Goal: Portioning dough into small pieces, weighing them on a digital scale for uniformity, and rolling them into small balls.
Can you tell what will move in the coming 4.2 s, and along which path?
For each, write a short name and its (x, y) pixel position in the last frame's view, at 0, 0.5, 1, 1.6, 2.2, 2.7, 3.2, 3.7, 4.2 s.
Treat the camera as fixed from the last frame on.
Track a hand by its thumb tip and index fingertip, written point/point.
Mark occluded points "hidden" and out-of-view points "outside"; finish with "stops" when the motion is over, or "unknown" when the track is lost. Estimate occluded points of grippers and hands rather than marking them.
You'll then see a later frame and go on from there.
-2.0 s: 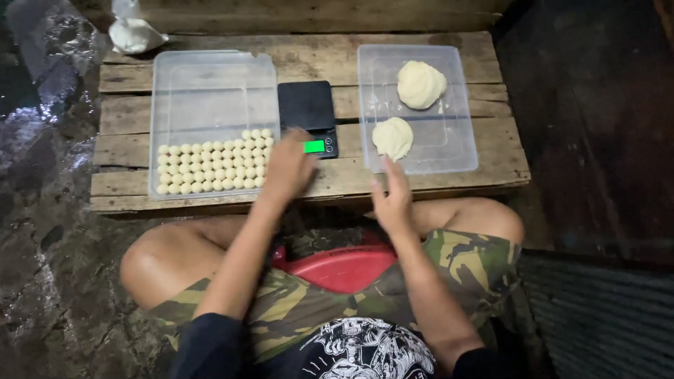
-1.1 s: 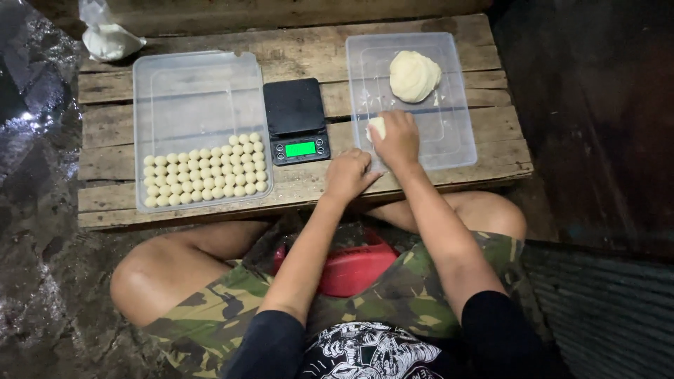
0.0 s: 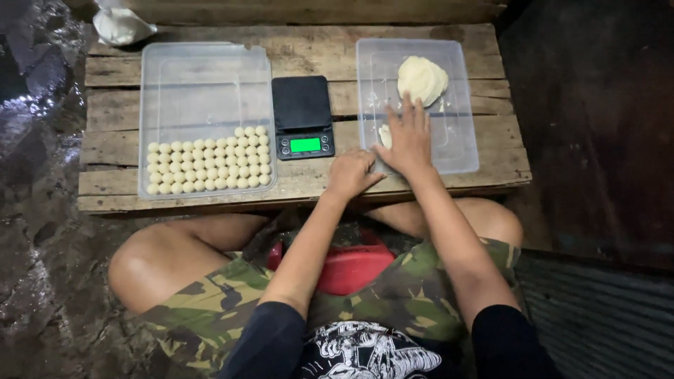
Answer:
smaller lump of pale dough: (395, 136) (422, 144) (399, 133) (386, 120) (402, 143) (391, 128) (400, 138) stops
right hand: (376, 146)/(387, 109) (441, 127)/(435, 127) (401, 119)/(414, 104) (379, 102)/(378, 96) (406, 140)/(414, 125) (380, 123)/(389, 105) (417, 103)/(422, 90) (412, 124)/(439, 89) (420, 113)/(422, 92)

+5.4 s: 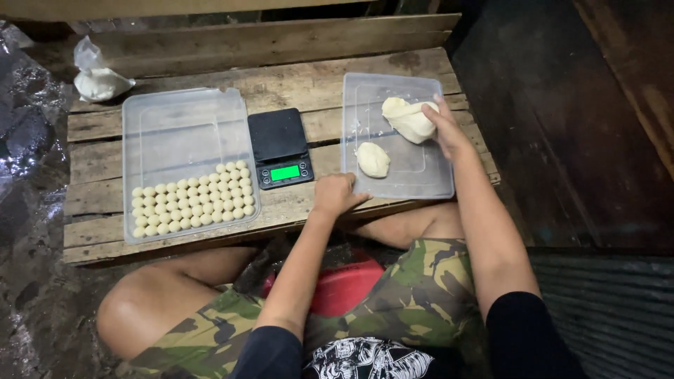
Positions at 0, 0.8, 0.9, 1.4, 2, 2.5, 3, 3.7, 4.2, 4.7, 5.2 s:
smaller lump of pale dough: (373, 159) (373, 159) (373, 159) (373, 159) (373, 159) (373, 159) (370, 157) (368, 145) stops
larger lump of pale dough: (411, 119) (403, 123) (406, 119) (406, 119) (409, 117) (399, 110) (397, 111) (395, 122) (399, 119) (404, 115) (397, 114)
smaller clear plastic tray: (396, 136) (394, 128) (394, 128) (394, 128) (394, 128) (394, 128) (394, 128) (388, 137) (380, 129) stops
torn piece of pale dough: hidden hidden hidden (435, 130) (515, 66) (424, 120) (373, 157) (368, 167) hidden hidden hidden
torn piece of pale dough: hidden hidden hidden hidden hidden hidden hidden hidden hidden (438, 147) (487, 112)
left hand: (367, 196)/(348, 189) (410, 153)/(410, 109) (412, 146)/(410, 110) (408, 140)/(405, 116) (412, 137)/(402, 105) (391, 80)/(391, 83) (374, 175)/(369, 146) (376, 133)/(368, 120) (402, 155)/(414, 118) (410, 140)/(410, 115) (400, 116)/(402, 89)
right hand: (417, 114)/(434, 95) (405, 139)/(415, 119) (410, 137)/(419, 120) (430, 134)/(432, 120) (515, 79)/(525, 55) (423, 138)/(425, 114) (403, 141)/(421, 121) (409, 148)/(410, 128) (412, 143)/(417, 132) (441, 143)/(438, 141) (506, 134)/(501, 112)

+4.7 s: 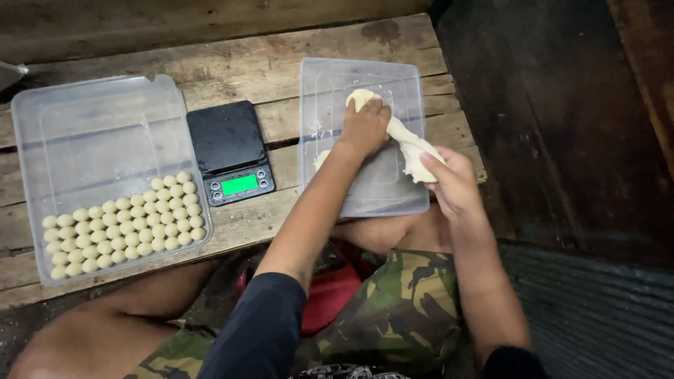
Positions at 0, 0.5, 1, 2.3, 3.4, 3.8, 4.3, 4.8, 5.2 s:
smaller lump of pale dough: (329, 165) (329, 165) (340, 166) (331, 170) (339, 171) (330, 173) (332, 168) (337, 154) (332, 159)
larger lump of pale dough: (379, 115) (371, 112) (359, 93) (349, 98) (328, 105) stops
torn piece of pale dough: (419, 159) (481, 135) (342, 160) hidden hidden hidden hidden hidden hidden
left hand: (387, 137)/(387, 108) (376, 113)/(377, 80) (366, 97)/(347, 81) (348, 79)/(347, 68) (328, 203)/(329, 171) (329, 221)/(313, 188) (326, 221)/(318, 191) stops
right hand: (422, 155)/(419, 149) (505, 174)/(497, 132) (324, 207)/(331, 170) (324, 192)/(341, 156) (352, 178)/(394, 148) (328, 196)/(333, 162) (352, 148)/(362, 114) (331, 146)/(343, 125) (323, 177)/(334, 129)

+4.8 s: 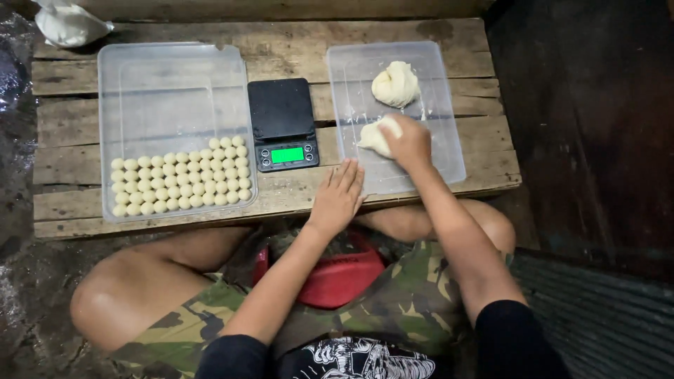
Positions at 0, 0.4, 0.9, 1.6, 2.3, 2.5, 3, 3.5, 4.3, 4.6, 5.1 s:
smaller lump of pale dough: (383, 137) (382, 138) (407, 136) (382, 133) (373, 148) (376, 121) (405, 152) (375, 140) (382, 152) (401, 154) (402, 167)
left hand: (365, 197)/(362, 170) (365, 196)/(362, 169) (366, 195)/(363, 168) (366, 194)/(363, 168) (374, 194)/(369, 164) (373, 194)/(369, 164) (371, 192)/(370, 165) (369, 190)/(367, 167) (367, 194)/(362, 183) stops
right hand: (380, 128)/(394, 109) (372, 154)/(391, 108) (406, 139)/(424, 118) (382, 109)/(380, 105) (357, 151)/(373, 130) (362, 121)/(376, 108) (407, 139)/(414, 123) (337, 122)/(343, 102) (363, 154)/(372, 134) (392, 143)/(402, 127) (381, 180)/(414, 149)

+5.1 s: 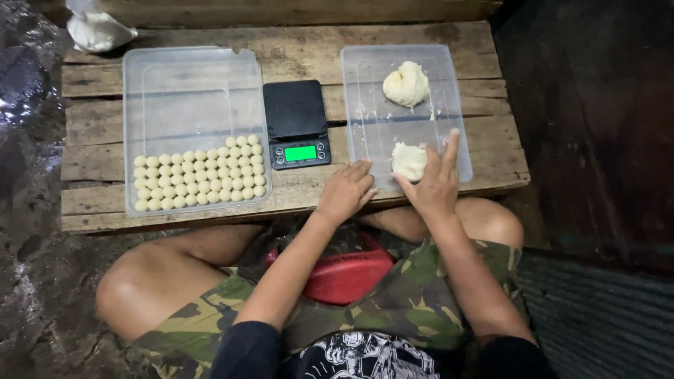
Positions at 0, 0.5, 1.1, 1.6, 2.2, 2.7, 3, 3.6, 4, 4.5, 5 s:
smaller lump of pale dough: (411, 162) (407, 166) (463, 139) (379, 124) (375, 135) (402, 137) (389, 144) (400, 137) (412, 151) (398, 129) (408, 144)
left hand: (375, 191)/(370, 180) (377, 190)/(371, 181) (383, 191)/(383, 170) (385, 201)/(382, 177) (377, 193)/(381, 177) stops
right hand: (391, 175)/(422, 145) (399, 182)/(397, 157) (486, 125)/(479, 115) (358, 134)/(367, 104) (353, 144)/(372, 111) (414, 121)/(417, 109) (398, 132)/(400, 122) (394, 121)/(399, 108) (422, 139)/(423, 132) (380, 129)/(388, 113) (397, 140)/(407, 117)

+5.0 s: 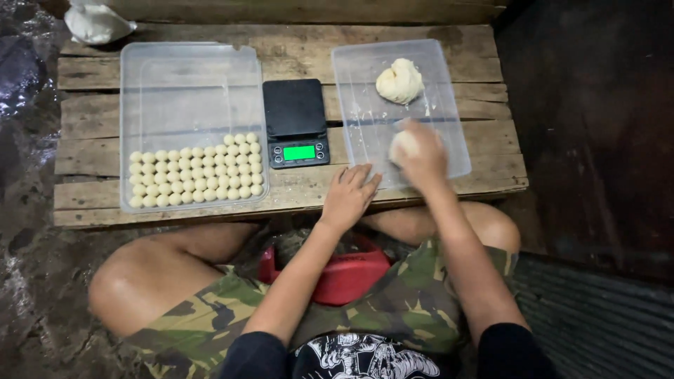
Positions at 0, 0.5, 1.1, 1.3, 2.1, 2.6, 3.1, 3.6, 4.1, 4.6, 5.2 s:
smaller lump of pale dough: (408, 147) (377, 137) (388, 149) (374, 135) (409, 145) (389, 140) (383, 149) (387, 147) (400, 144) (402, 144) (434, 159)
smaller clear plastic tray: (399, 112) (395, 109) (402, 112) (403, 112) (407, 116) (404, 116) (405, 117) (406, 112) (407, 117) (409, 115) (413, 119)
right hand: (396, 143)/(408, 120) (357, 133)/(363, 116) (374, 178)/(377, 145) (353, 141)/(363, 116) (415, 159)/(443, 124) (389, 117)/(391, 102) (372, 158)/(385, 137) (373, 166)/(403, 136) (400, 141)/(411, 140) (381, 153)/(385, 134) (424, 159)/(444, 136)

